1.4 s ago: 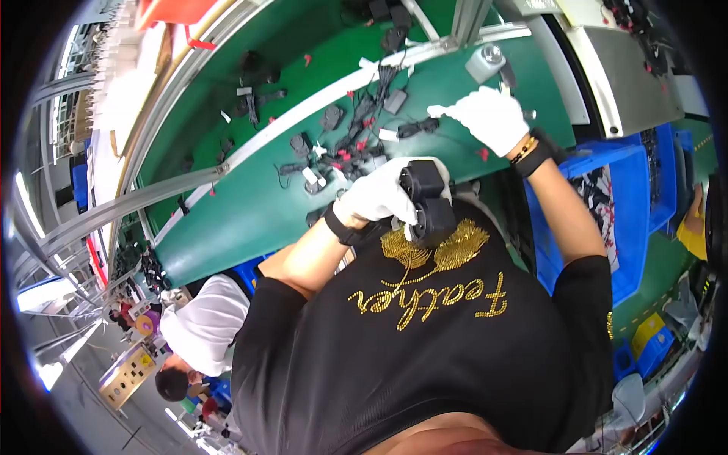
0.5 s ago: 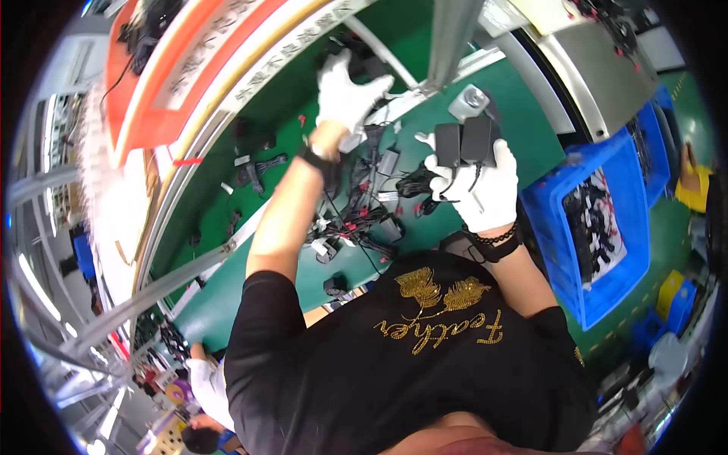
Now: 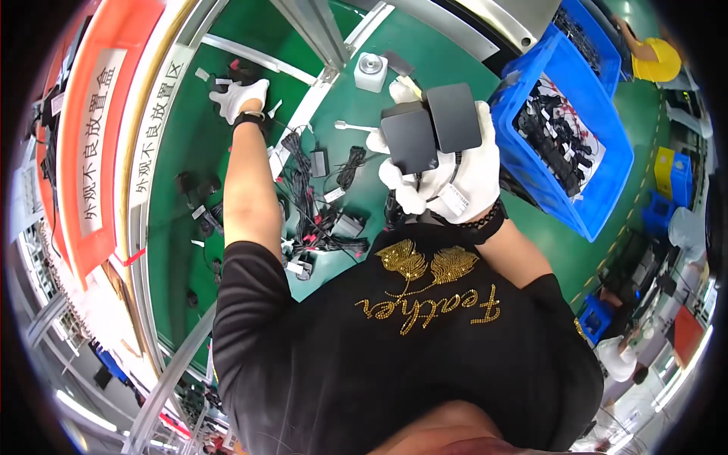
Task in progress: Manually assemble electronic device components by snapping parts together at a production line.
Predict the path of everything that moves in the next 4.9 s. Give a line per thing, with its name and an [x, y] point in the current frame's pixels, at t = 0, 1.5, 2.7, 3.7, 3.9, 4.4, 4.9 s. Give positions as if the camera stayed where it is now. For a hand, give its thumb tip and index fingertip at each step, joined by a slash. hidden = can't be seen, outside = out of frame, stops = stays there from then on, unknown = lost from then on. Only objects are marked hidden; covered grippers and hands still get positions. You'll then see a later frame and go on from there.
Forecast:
black power adapter: [408, 139] [408, 184] [461, 169] [338, 210] [327, 231] [347, 209] [398, 196]
black power adapter: [454, 117] [441, 168] [490, 151] [364, 185] [355, 206] [378, 190] [436, 184]
small white dispenser bottle: [370, 72] [370, 72] [370, 72] [372, 64] [373, 45] [359, 83] [364, 77]
left hand: [264, 81]/[237, 86] [438, 210]/[410, 145] [463, 156]/[462, 134] [283, 217]/[336, 161] [270, 236]/[324, 175] [294, 208]/[357, 167] [408, 213]/[404, 153]
right hand: [474, 92]/[394, 85] [430, 220]/[426, 160] [456, 194]/[467, 152] [370, 82]/[368, 50] [396, 36]/[387, 27] [375, 136]/[350, 117] [439, 195]/[412, 178]

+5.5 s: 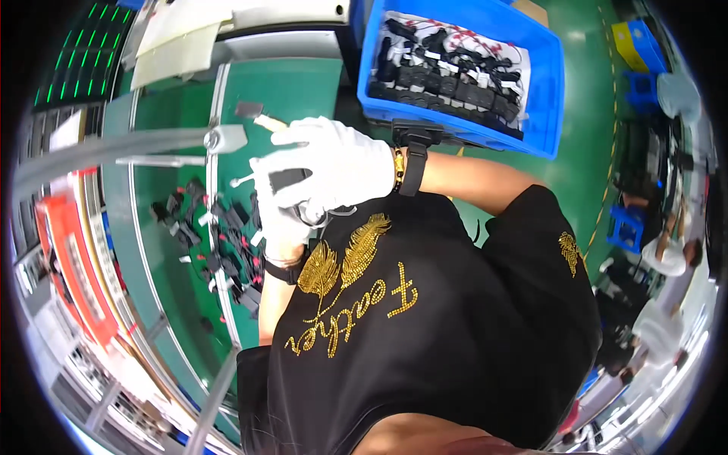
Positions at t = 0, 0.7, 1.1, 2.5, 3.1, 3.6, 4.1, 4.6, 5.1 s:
black power adapter: [287, 180] [471, 21] outside [403, 65] outside hidden hidden hidden hidden
black power adapter: [368, 113] [503, 35] [522, 24] hidden hidden hidden hidden hidden hidden
black power adapter: hidden hidden hidden hidden hidden [179, 201] [192, 214] [232, 300] hidden
left hand: [289, 193]/[283, 157] outside/[490, 19] outside [426, 69]/[402, 43] [318, 103]/[302, 97] [192, 195]/[170, 208] [199, 211]/[189, 217] [242, 298]/[230, 300] [218, 252]/[200, 249]
right hand: [314, 208]/[284, 201] [489, 48]/[475, 16] [514, 3]/outside [482, 79]/[478, 56] outside [398, 55]/[393, 43] [240, 141]/[231, 133] [205, 207]/[202, 210] [188, 171]/[175, 176]

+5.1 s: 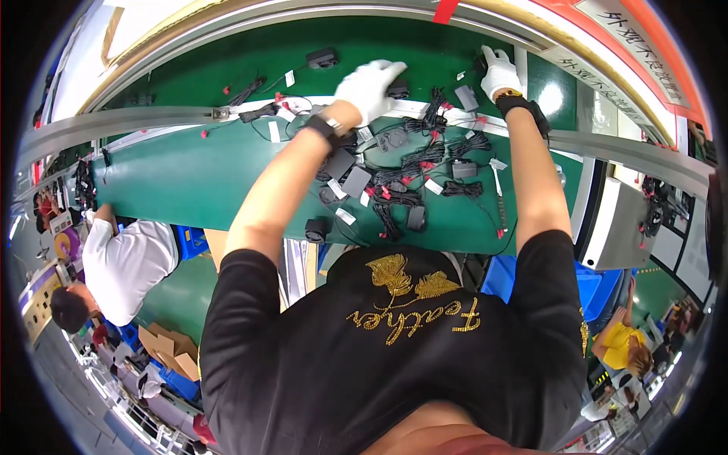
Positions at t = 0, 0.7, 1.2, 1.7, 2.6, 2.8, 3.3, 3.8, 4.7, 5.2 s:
black power adapter: [396, 88] [416, 161] [439, 239] [468, 233] [525, 266] [512, 282] [539, 289] [545, 300] [570, 312] [599, 316]
black power adapter: [483, 63] [519, 186] [504, 272] [516, 259] [547, 301] [548, 312] [557, 324] [561, 336] [574, 351] [589, 331]
left hand: [392, 100]/[395, 69] [421, 192]/[421, 133] [445, 242]/[460, 233] [496, 286]/[482, 222] [550, 319]/[565, 284] [543, 306]/[556, 285] [550, 326]/[565, 296] [554, 331]/[566, 306] [593, 329]/[591, 318] [532, 260]/[528, 248]
right hand: [489, 68]/[486, 46] [550, 184]/[531, 132] [495, 272]/[515, 231] [488, 278]/[533, 228] [568, 284]/[537, 264] [567, 292]/[541, 285] [572, 311]/[556, 306] [572, 322]/[557, 317] [554, 353]/[585, 318] [583, 328]/[614, 324]

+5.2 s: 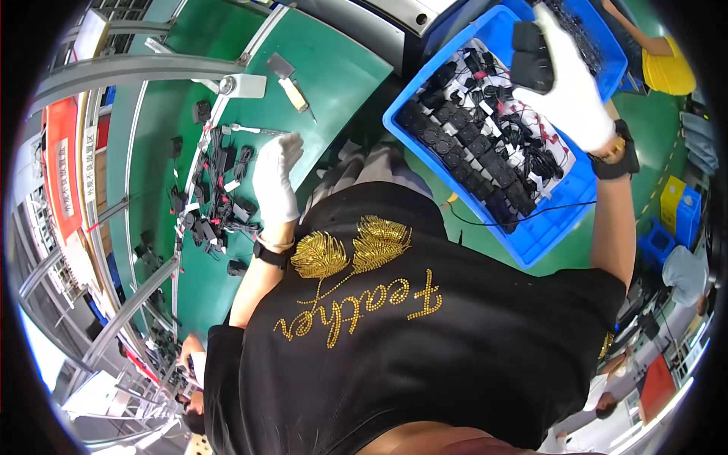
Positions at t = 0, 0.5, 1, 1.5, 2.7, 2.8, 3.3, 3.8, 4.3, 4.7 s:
black power adapter: [175, 147] [175, 147] [175, 147] [201, 112] [259, 176] [261, 179] [268, 182] [262, 180] [259, 158] [280, 138]
black power adapter: [201, 111] [201, 111] [201, 111] [204, 113] [185, 220] [193, 217] [213, 215] [206, 210] [195, 195] [238, 167]
left hand: [273, 148]/[286, 136] [272, 198]/[277, 187] [212, 176]/[200, 171] [179, 133]/[171, 126] [192, 213]/[194, 206] [180, 217]/[196, 204] [194, 220]/[199, 208] [229, 227]/[183, 199] [227, 201]/[179, 191] [197, 232]/[178, 188]
right hand: [531, 79]/[536, 10] [466, 92]/[448, 79] [467, 69]/[463, 42] [222, 102]/[199, 101] [185, 214]/[187, 172] [199, 213]/[192, 173] [230, 226]/[205, 177] [231, 210]/[195, 173] [220, 230]/[204, 159] [265, 127]/[224, 146]

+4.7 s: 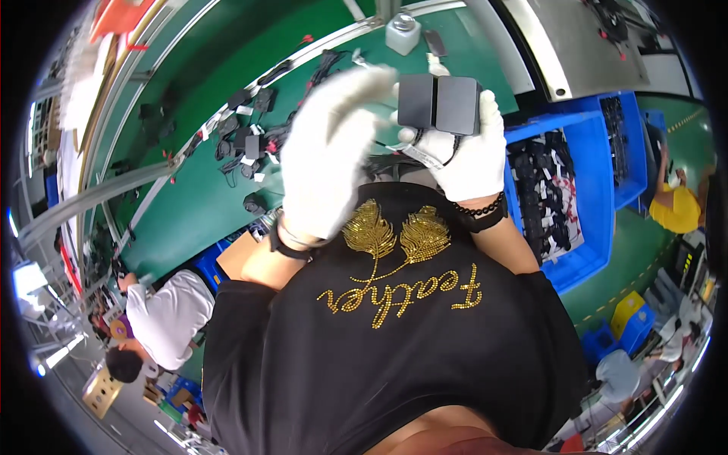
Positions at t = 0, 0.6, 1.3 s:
black power adapter: [416, 101] [440, 137] [376, 115]
black power adapter: [457, 105] [473, 128] [415, 104]
left hand: [392, 129]/[376, 67] [475, 109]/[467, 92] [394, 61]/[406, 73]
right hand: [494, 95]/[432, 74] [443, 156]/[464, 101] [372, 154]/[404, 83]

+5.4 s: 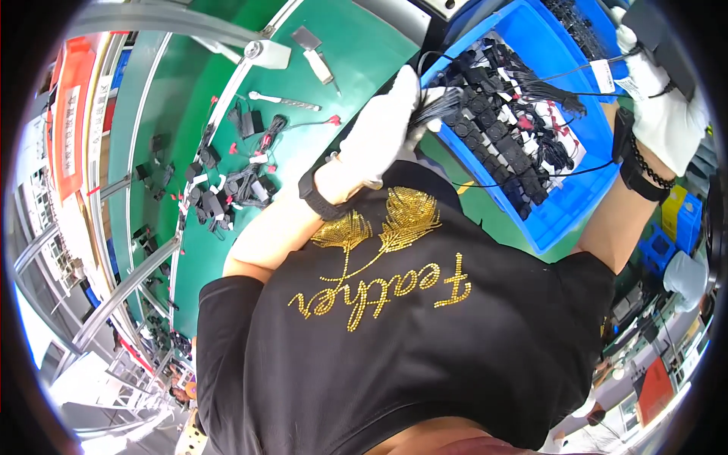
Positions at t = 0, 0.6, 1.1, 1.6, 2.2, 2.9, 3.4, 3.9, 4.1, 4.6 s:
black power adapter: [646, 25] [626, 61] hidden hidden hidden hidden hidden hidden hidden hidden
black power adapter: hidden [647, 74] [550, 64] hidden hidden hidden hidden hidden hidden hidden
black power adapter: [208, 157] [208, 157] [208, 157] [208, 157] [208, 157] [215, 148] [158, 220] [180, 188] [187, 191] [193, 195]
black power adapter: [250, 123] [250, 123] [250, 123] [250, 123] [250, 123] [250, 123] [192, 114] [189, 150] [195, 146] [189, 175]
left hand: [414, 77]/[442, 104] [497, 69]/[508, 50] [487, 63]/[486, 48] [321, 159]/[323, 151] [326, 175]/[326, 168] [228, 146]/[212, 151] [147, 238]/[152, 205] [189, 193]/[167, 177] [200, 199]/[171, 178] [182, 212]/[181, 178]

